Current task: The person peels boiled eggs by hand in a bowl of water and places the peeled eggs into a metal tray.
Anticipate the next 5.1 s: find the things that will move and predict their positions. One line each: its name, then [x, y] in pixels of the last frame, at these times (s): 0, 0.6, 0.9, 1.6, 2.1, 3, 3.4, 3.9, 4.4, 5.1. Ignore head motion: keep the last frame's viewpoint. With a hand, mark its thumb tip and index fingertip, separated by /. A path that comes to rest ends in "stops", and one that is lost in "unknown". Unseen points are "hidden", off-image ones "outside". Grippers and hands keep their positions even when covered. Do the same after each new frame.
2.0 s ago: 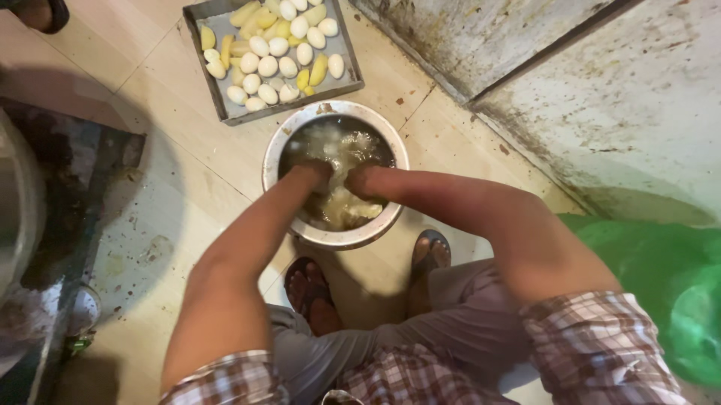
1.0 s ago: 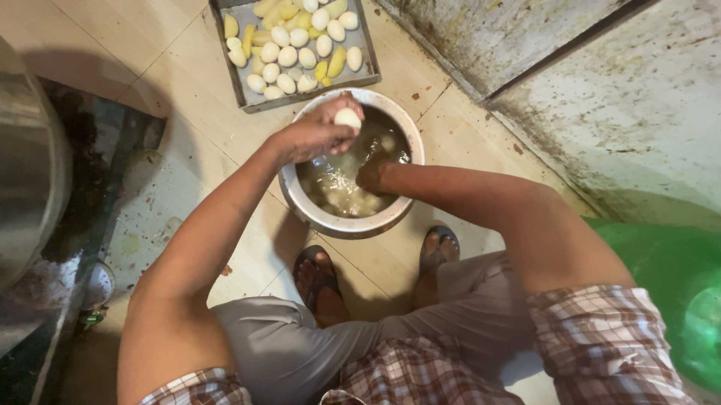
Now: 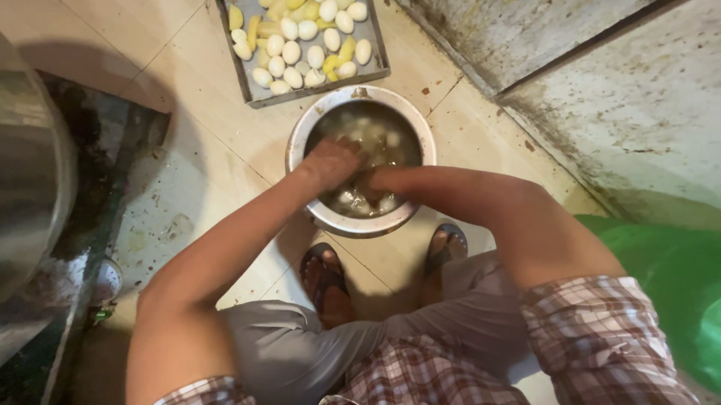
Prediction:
white boiled egg: hidden [358, 157] [354, 180] [354, 182] [357, 134] [355, 135] [355, 131] [356, 126] [357, 119] hidden
left hand: [355, 172]/[363, 157] [330, 198]/[323, 174] [328, 197]/[321, 171] [329, 179]/[326, 171] [347, 136]/[358, 139] [345, 120]/[347, 123] [331, 179]/[330, 169] [334, 186]/[336, 178] [383, 118]/[374, 122] [377, 137]/[377, 127]
right hand: [375, 204]/[354, 197] [363, 166]/[357, 148] [355, 198]/[371, 199] [365, 196]/[360, 195] [353, 132]/[350, 123] [376, 133]/[360, 124] [387, 192]/[375, 186] [380, 183]/[366, 174] [372, 189]/[361, 185] [378, 208]/[366, 201]

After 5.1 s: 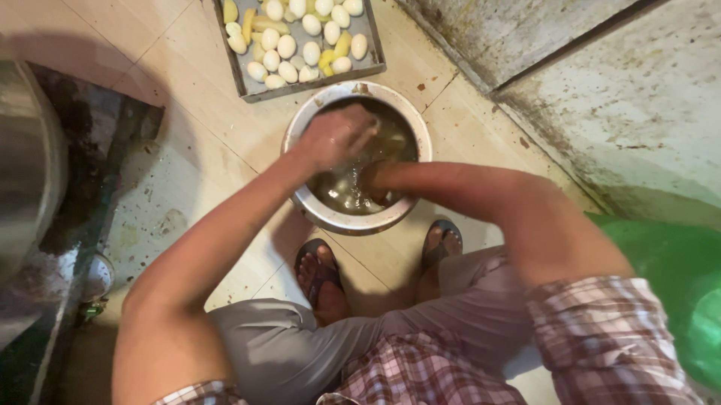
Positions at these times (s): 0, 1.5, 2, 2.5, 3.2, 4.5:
white boiled egg: hidden [347, 193] [349, 136] [344, 133] [343, 133] [335, 131]
left hand: [372, 133]/[372, 124] [340, 124]/[341, 119] [342, 123]/[352, 130] [335, 126]/[346, 122] [335, 127]/[344, 119] [341, 132]/[341, 120]
right hand: [373, 205]/[362, 198] [348, 190]/[340, 185] [352, 144]/[347, 126] [353, 143]/[340, 120] [352, 132]/[344, 121] [365, 133]/[358, 120]

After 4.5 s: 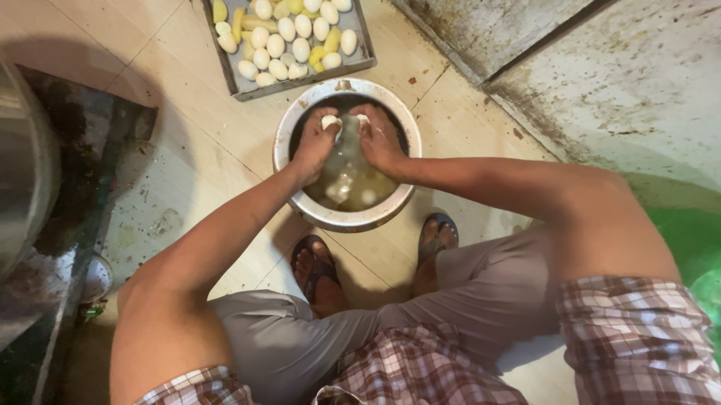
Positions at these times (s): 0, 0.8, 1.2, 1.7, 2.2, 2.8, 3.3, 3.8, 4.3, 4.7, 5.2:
white boiled egg: [331, 124] [339, 122] [339, 123] [334, 117] hidden hidden [341, 127] [296, 23] [305, 34] stops
white boiled egg: hidden hidden hidden hidden hidden hidden hidden hidden hidden [344, 186] [360, 204]
left hand: [337, 125]/[336, 113] [324, 110]/[334, 107] [330, 106]/[339, 114] [344, 108]/[329, 108] [331, 172]/[329, 152] [321, 183]/[325, 172] [350, 139]/[363, 130] [282, 2]/outside [351, 98]/[353, 92] [330, 133]/[330, 132] [329, 145]/[333, 137]
right hand: [361, 125]/[354, 112] [345, 128]/[346, 118] [358, 126]/[348, 112] [347, 133]/[345, 109] [367, 168]/[363, 157] [376, 176]/[378, 167] [375, 201]/[384, 192] [376, 200]/[390, 195] [348, 207]/[343, 207] [333, 180]/[343, 190] [352, 206]/[343, 213]

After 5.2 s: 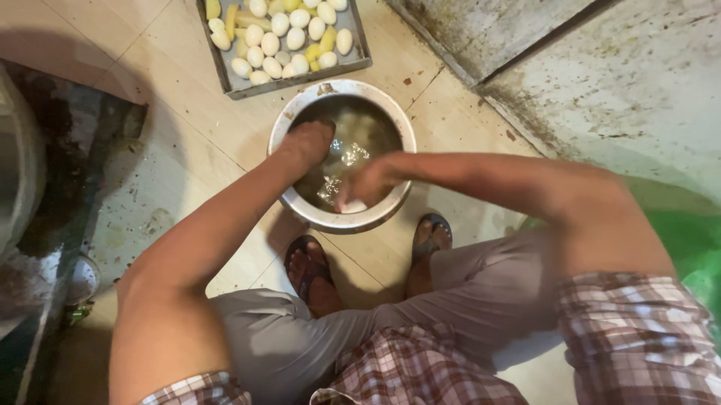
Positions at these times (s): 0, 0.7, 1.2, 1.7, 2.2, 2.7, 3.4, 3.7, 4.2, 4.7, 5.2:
white boiled egg: [354, 206] [337, 129] [336, 123] [340, 123] [336, 128] [333, 127] [328, 122] [322, 123] [334, 128] hidden hidden
left hand: [322, 146]/[326, 139] [331, 117]/[339, 116] [343, 128]/[340, 112] [338, 125]/[342, 111] [345, 138]/[341, 116] [342, 139]/[339, 114] [329, 118]/[327, 110] [324, 117]/[327, 110] [343, 140]/[333, 100] [312, 172]/[316, 158] [317, 170]/[319, 160]
right hand: [345, 207]/[337, 215] [336, 131]/[329, 119] [346, 120]/[334, 112] [354, 115]/[345, 108] [347, 116]/[346, 112] [344, 121]/[343, 119] [334, 141]/[339, 117] [351, 123]/[350, 115] [346, 123]/[342, 122] [376, 159]/[372, 145] [367, 183]/[365, 180]

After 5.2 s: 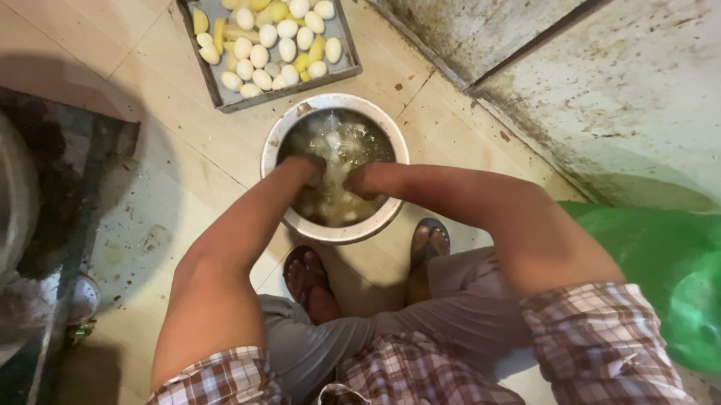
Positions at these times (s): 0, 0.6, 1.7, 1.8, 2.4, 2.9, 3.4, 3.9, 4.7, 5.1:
white boiled egg: hidden [338, 131] [279, 34] stops
white boiled egg: hidden hidden hidden hidden [340, 203] [331, 189] [336, 136] stops
left hand: [313, 181]/[315, 171] [348, 142]/[357, 138] [311, 185]/[313, 168] [310, 183]/[310, 177] [320, 157]/[321, 146] [323, 157]/[320, 148] [328, 128]/[337, 135] [328, 128]/[335, 124] [322, 123]/[334, 122] [345, 139]/[344, 122]
right hand: [363, 192]/[360, 190] [360, 192]/[356, 194] [341, 212]/[339, 210] [346, 214]/[345, 212] [330, 201]/[338, 208] [323, 184]/[322, 189] [336, 139]/[335, 130] [341, 130]/[330, 118] [342, 129]/[335, 118] [343, 127]/[338, 122]

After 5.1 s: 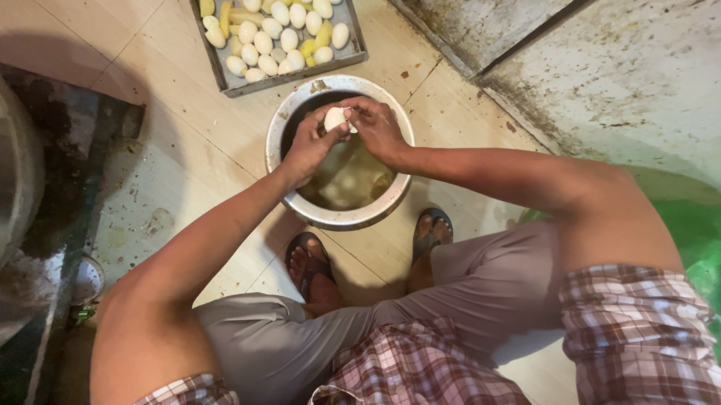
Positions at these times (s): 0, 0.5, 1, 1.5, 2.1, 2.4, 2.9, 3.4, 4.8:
white boiled egg: [336, 119] [334, 120] [331, 121] [328, 129] [331, 133] [333, 135] [335, 137] [326, 91] [297, 38]
left hand: [346, 126]/[345, 108] [336, 126]/[337, 102] [329, 121]/[332, 110] [317, 110]/[324, 106] [324, 152]/[320, 142] [325, 154]/[324, 145] [324, 154]/[334, 137] [344, 83]/[340, 98] [326, 143]/[332, 133]
right hand: [344, 113]/[339, 108] [336, 123]/[339, 109] [335, 137]/[340, 116] [347, 130]/[345, 109] [376, 177]/[363, 162] [364, 171]/[355, 168] [359, 184]/[361, 184] [346, 194]/[339, 198] [335, 181]/[351, 190]

